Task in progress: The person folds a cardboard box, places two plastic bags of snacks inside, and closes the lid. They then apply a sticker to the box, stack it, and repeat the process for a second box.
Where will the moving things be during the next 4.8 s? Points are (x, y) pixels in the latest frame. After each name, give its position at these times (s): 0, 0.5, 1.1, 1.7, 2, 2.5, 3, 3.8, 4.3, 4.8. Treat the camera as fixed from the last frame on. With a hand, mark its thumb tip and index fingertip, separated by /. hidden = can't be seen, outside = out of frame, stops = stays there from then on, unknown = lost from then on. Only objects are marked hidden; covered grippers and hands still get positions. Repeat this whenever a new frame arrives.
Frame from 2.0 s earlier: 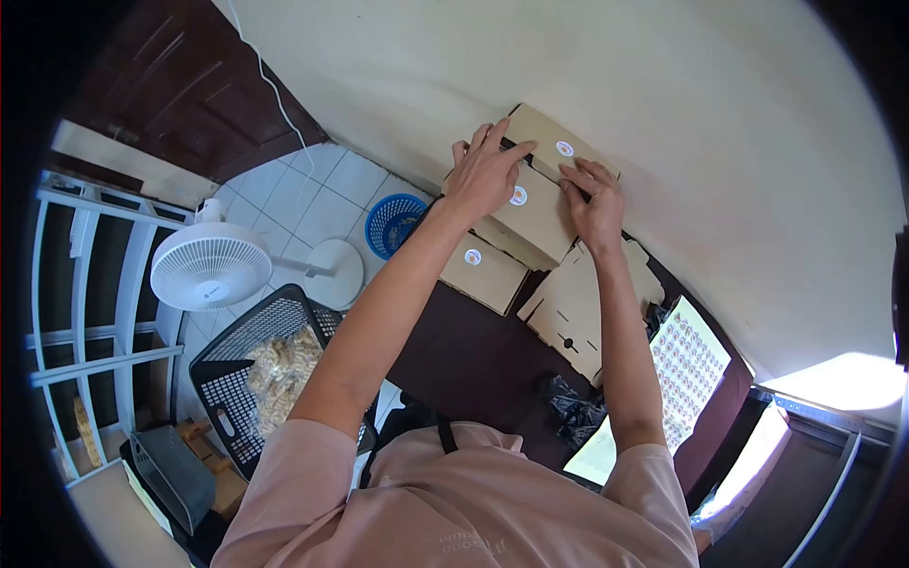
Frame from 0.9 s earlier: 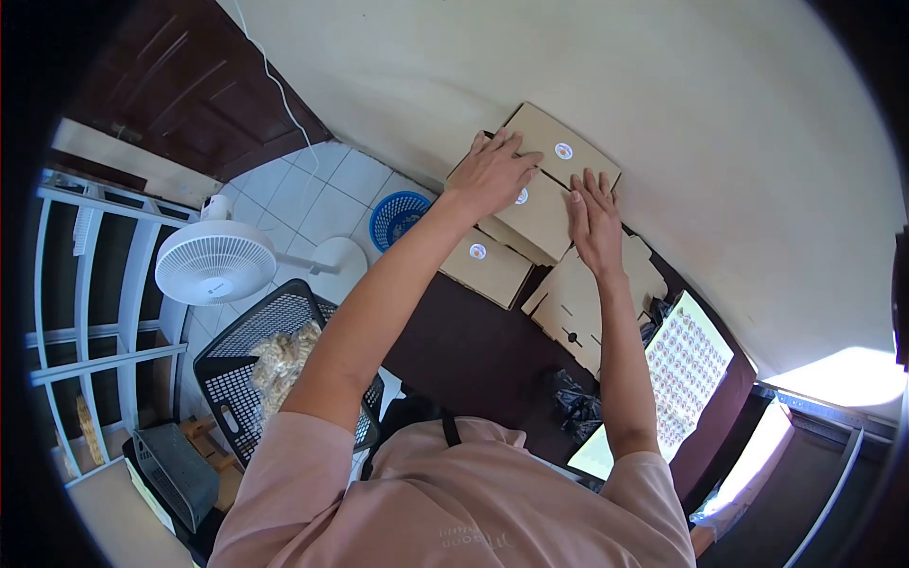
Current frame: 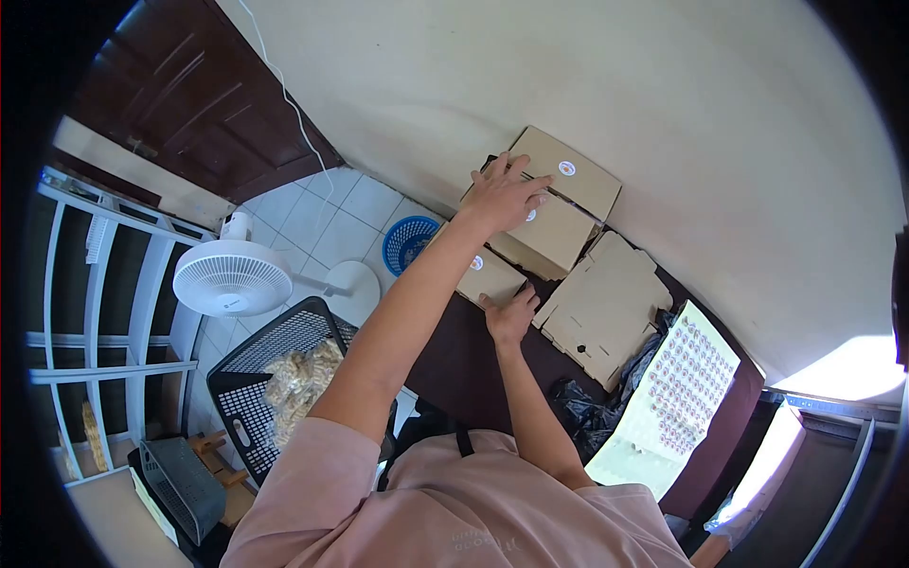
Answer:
cardboard box with round sticker: (486, 275) (474, 283) (616, 178) (573, 160) (574, 158) (559, 184) stops
cardboard box with round sticker: (538, 224) (538, 224) (538, 224) (530, 222) (536, 218) (577, 160) (586, 157) (574, 154) stops
foldable cardboard box: (604, 307) (604, 307) (604, 307) (604, 307) (604, 307) (604, 307) (604, 307) (577, 290) (578, 333) (456, 334)
left hand: (541, 199)/(547, 180) (542, 199)/(549, 179) (531, 203)/(546, 184) (492, 241)/(536, 185) (495, 243)/(528, 176) (539, 176)/(581, 134) (553, 181)/(577, 132) (438, 324)/(433, 302) (459, 374)/(482, 346) (402, 386)/(403, 361)
right hand: (481, 299)/(526, 287) (484, 322)/(499, 281) (628, 252)/(650, 207) (595, 210)/(604, 178) (603, 202)/(607, 179) (638, 210)/(655, 196) (621, 213)/(643, 189) (581, 292)/(575, 294) (541, 381)/(545, 385) (511, 363)/(503, 352)

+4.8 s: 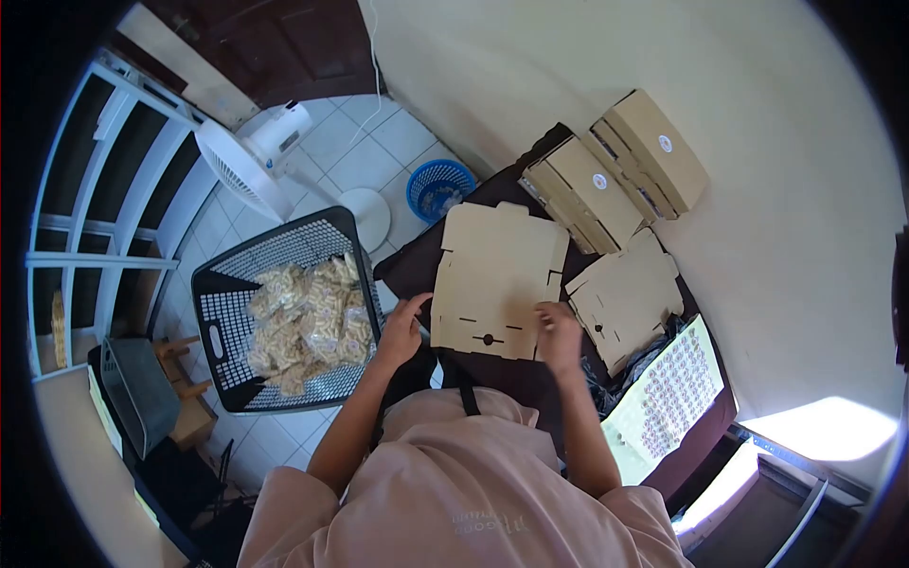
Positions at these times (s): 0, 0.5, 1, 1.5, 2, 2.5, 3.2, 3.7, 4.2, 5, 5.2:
foldable cardboard box: (498, 278) (498, 269) (500, 282) (494, 280) (498, 280) (496, 278) (529, 265) (531, 255) (540, 249) (532, 257) (532, 257)
clear plastic snack bag: hidden hidden hidden hidden hidden hidden hidden hidden hidden (229, 349) (201, 362)
left hand: (420, 321)/(427, 295) (435, 314)/(437, 304) (454, 324)/(460, 314) (459, 330)/(462, 323) (466, 327)/(456, 324) (469, 334)/(465, 328) (486, 309)/(484, 296) (458, 319)/(456, 289) (264, 359)/(259, 355) (248, 348)/(246, 347) (230, 361)/(229, 354)
right hand: (542, 323)/(537, 309) (552, 341)/(548, 330) (542, 330)/(537, 327) (517, 348)/(520, 338) (516, 341)/(527, 333) (531, 333)/(536, 324) (588, 279)/(592, 275) (509, 313)/(510, 292) (524, 305)/(529, 291) (329, 358)/(331, 343) (246, 370)/(249, 344)

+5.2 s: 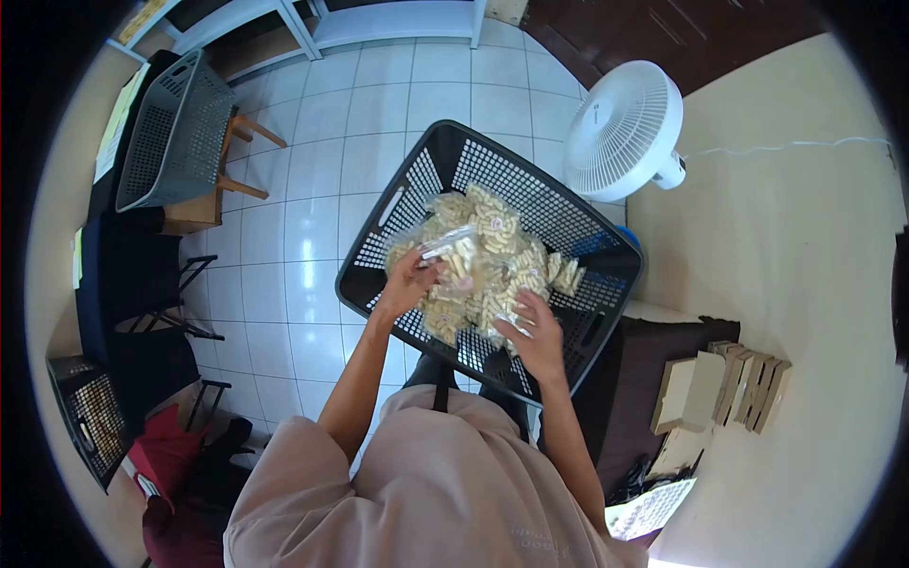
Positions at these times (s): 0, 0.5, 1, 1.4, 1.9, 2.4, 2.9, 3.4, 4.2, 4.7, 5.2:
clear plastic snack bag: (453, 260) (535, 367) (584, 410) (639, 438) (678, 402) (675, 407) (683, 420) stops
clear plastic snack bag: hidden hidden hidden hidden (510, 297) (647, 346) (659, 411) (674, 390) (671, 374) stops
left hand: (443, 269)/(441, 257) (531, 359)/(534, 339) (519, 316)/(510, 305) (514, 306)/(499, 273) (521, 314)/(518, 291) (648, 372)/(651, 345) (668, 416)/(667, 401) (656, 409)/(652, 397) (613, 379)/(602, 373) (687, 376)/(691, 361) (665, 389)/(693, 366)
right hand: (498, 319)/(519, 294) (519, 385)/(520, 371) (565, 420)/(565, 411) (634, 442)/(630, 439) (675, 405)/(680, 399) (673, 406)/(684, 398) (673, 420)/(673, 407) (683, 397)/(684, 391) (671, 380)/(685, 369) (695, 434)/(696, 436) (680, 418)/(680, 419)

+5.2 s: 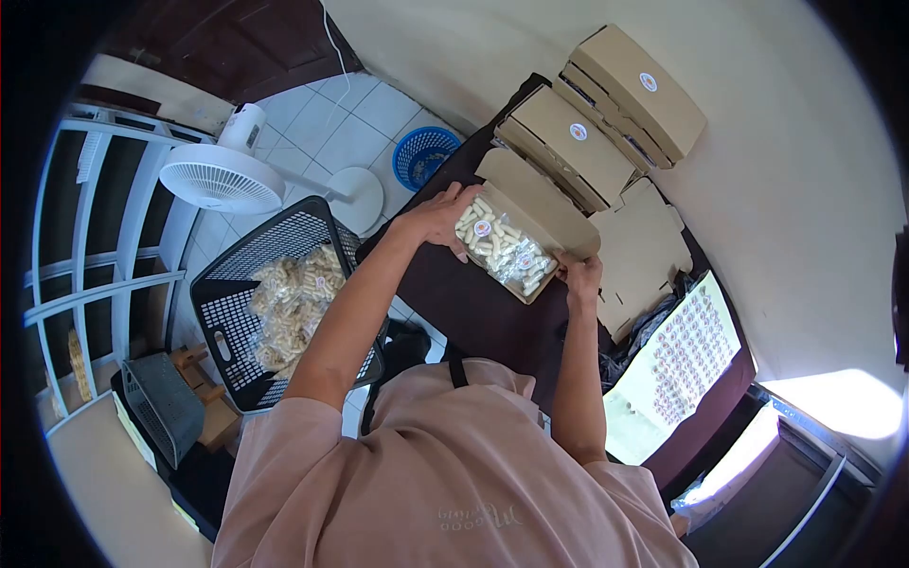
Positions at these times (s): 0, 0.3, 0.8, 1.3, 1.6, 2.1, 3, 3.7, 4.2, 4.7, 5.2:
foldable cardboard box: (525, 227) (520, 228) (516, 241) (505, 240) (506, 239) (499, 238) stops
left hand: (460, 258)/(481, 192) (463, 254)/(479, 191) (504, 264)/(491, 210) (493, 270)/(503, 247) (493, 274)/(502, 252) (449, 217)/(457, 200) (475, 183)/(481, 172) (468, 190)/(473, 181) (441, 226)/(449, 210) (444, 234)/(450, 212) (447, 240)/(447, 217)
right hand: (561, 247)/(564, 247) (563, 249)/(570, 247) (554, 264)/(563, 252) (554, 265)/(564, 253) (550, 275)/(562, 254) (519, 285)/(534, 264) (543, 242)/(551, 236) (538, 245)/(545, 243) (494, 275)/(506, 263) (495, 272)/(500, 263) (494, 276)/(498, 266)

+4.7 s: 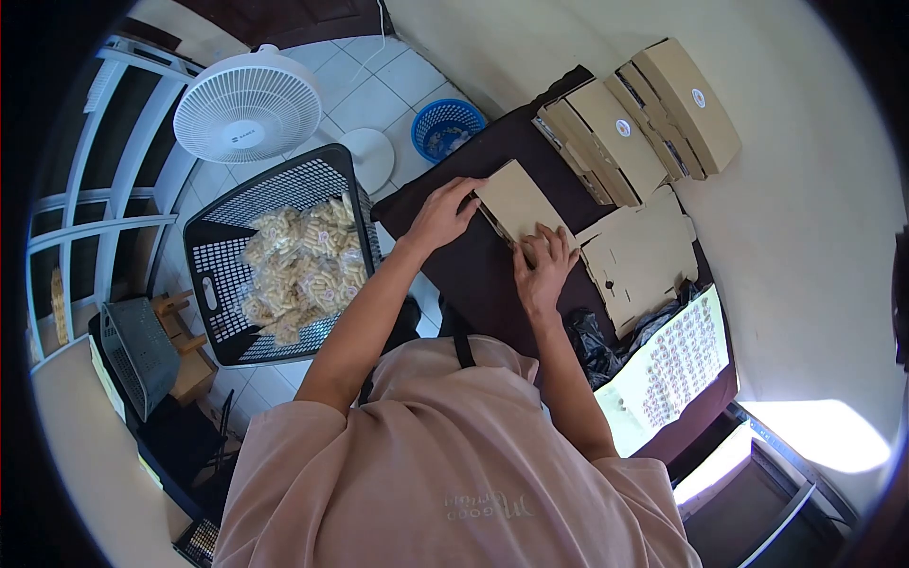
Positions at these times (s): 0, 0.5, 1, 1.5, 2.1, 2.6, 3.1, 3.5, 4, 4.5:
left hand: (475, 201)/(485, 180) (478, 207)/(482, 185) (478, 211)/(481, 187) (480, 223)/(490, 199) (488, 234)/(506, 224) (490, 227)/(508, 220) (486, 229)/(507, 215) (486, 223)/(510, 210) (484, 221)/(514, 205) (485, 221)/(517, 198)

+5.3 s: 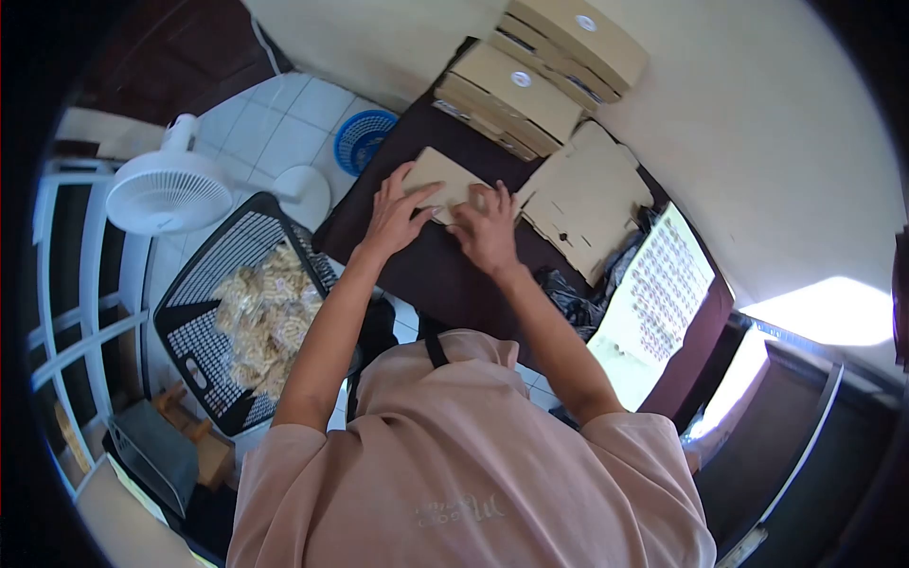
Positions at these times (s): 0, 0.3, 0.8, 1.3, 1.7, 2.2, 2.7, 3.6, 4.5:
foldable cardboard box: (449, 189) (464, 201) (457, 200) (457, 200) (457, 200) (457, 200) (457, 200) (453, 196) (521, 84)
round white sticker: hidden hidden hidden (633, 288) (639, 284) (614, 241) (457, 200) stops
left hand: (434, 215)/(445, 188) (437, 213)/(446, 185) (473, 253)/(480, 217) (461, 260)/(466, 221) (463, 265)/(472, 229) (465, 262)/(471, 231) (443, 251)/(446, 229) (436, 254)/(447, 232) (384, 248)/(381, 228)
right hand: (453, 232)/(458, 213) (500, 235)/(507, 227) (641, 295)/(644, 288) (630, 291)/(631, 291) (636, 292)/(636, 290) (616, 247)/(616, 241) (458, 214)/(457, 205) (469, 214)/(479, 191) (540, 115)/(562, 104)

